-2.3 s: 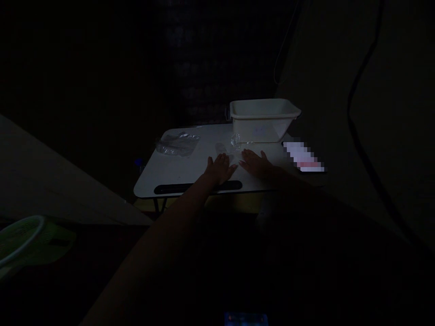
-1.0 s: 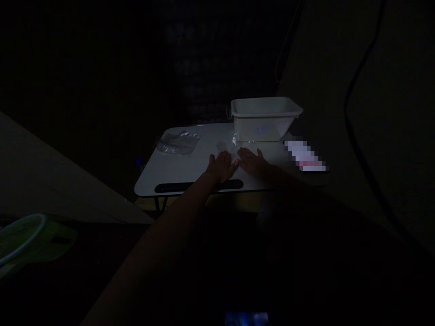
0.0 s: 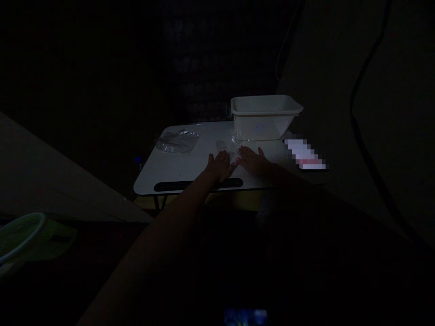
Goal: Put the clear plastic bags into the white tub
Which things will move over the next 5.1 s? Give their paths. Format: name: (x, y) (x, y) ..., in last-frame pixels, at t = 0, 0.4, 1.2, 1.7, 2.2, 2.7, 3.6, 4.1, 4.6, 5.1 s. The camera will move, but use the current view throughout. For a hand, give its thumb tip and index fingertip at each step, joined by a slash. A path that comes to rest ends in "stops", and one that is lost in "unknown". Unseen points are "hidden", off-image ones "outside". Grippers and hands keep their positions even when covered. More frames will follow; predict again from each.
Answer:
left hand: (236, 163)/(230, 155) (236, 162)/(231, 153) (238, 163)/(231, 155) (238, 162)/(231, 152) (237, 163)/(232, 153) (236, 163)/(230, 155) (238, 167)/(230, 154) (224, 195)/(233, 167) (223, 170)/(224, 173) (228, 146)/(227, 149)
right hand: (237, 160)/(236, 151) (237, 157)/(237, 148) (238, 160)/(238, 151) (239, 158)/(239, 148) (239, 159)/(238, 151) (239, 161)/(239, 152) (241, 158)/(242, 149) (250, 155)/(249, 145) (249, 148)/(245, 146) (247, 159)/(245, 158)

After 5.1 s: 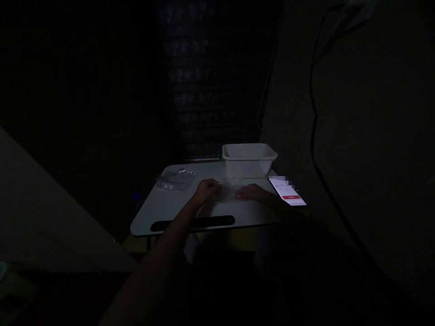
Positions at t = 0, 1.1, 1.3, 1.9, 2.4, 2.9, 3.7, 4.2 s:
left hand: (222, 186)/(221, 188) (217, 194)/(215, 198) (215, 195)/(216, 195) (224, 192)/(223, 186) (231, 196)/(220, 187) (226, 192)/(223, 183) (223, 191)/(219, 183) (229, 194)/(225, 186)
right hand: (239, 197)/(237, 196) (241, 184)/(240, 183) (240, 181)/(239, 178) (245, 183)/(242, 178) (235, 194)/(234, 186) (233, 187)/(233, 181) (237, 185)/(237, 180) (231, 193)/(229, 186)

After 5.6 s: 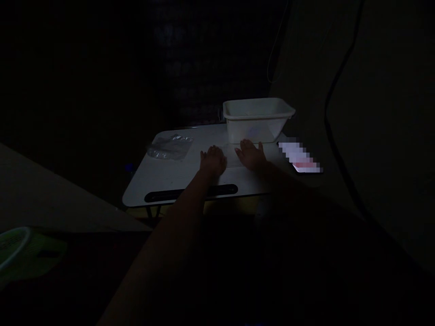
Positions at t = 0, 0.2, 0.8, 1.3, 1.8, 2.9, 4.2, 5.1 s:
left hand: (225, 159)/(220, 150) (233, 161)/(231, 151) (221, 159)/(215, 152) (233, 161)/(231, 151) (221, 159)/(215, 152) (221, 158)/(217, 152) (223, 157)/(219, 150) (224, 158)/(219, 153)
right hand: (236, 150)/(238, 144) (227, 155)/(226, 150) (240, 155)/(243, 148) (227, 158)/(226, 151) (240, 155)/(241, 149) (237, 156)/(238, 149) (234, 153)/(233, 149) (238, 152)/(238, 148)

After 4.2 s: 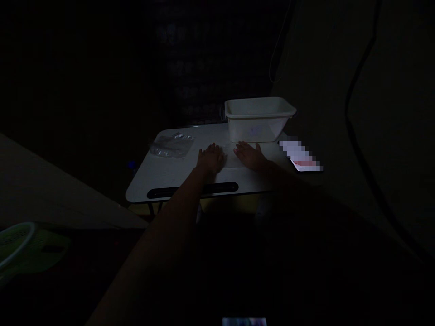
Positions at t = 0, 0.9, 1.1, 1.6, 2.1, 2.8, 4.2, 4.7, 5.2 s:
right hand: (235, 152)/(234, 148) (239, 151)/(239, 146) (228, 151)/(226, 147) (235, 154)/(235, 148) (230, 153)/(229, 147) (239, 155)/(239, 150) (228, 155)/(227, 149) (239, 156)/(238, 150) (227, 157)/(226, 151)

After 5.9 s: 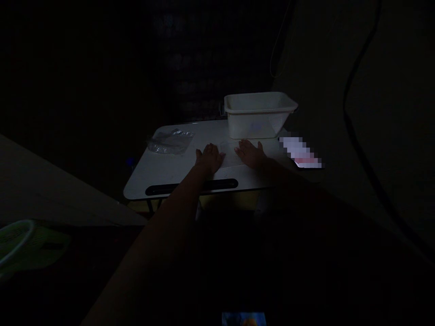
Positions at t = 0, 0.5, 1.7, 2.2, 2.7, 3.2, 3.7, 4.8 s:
right hand: (236, 150)/(236, 144) (235, 154)/(235, 147) (240, 150)/(240, 144) (230, 153)/(231, 146) (232, 150)/(232, 144) (236, 152)/(237, 147) (226, 153)/(226, 147) (234, 153)/(235, 147)

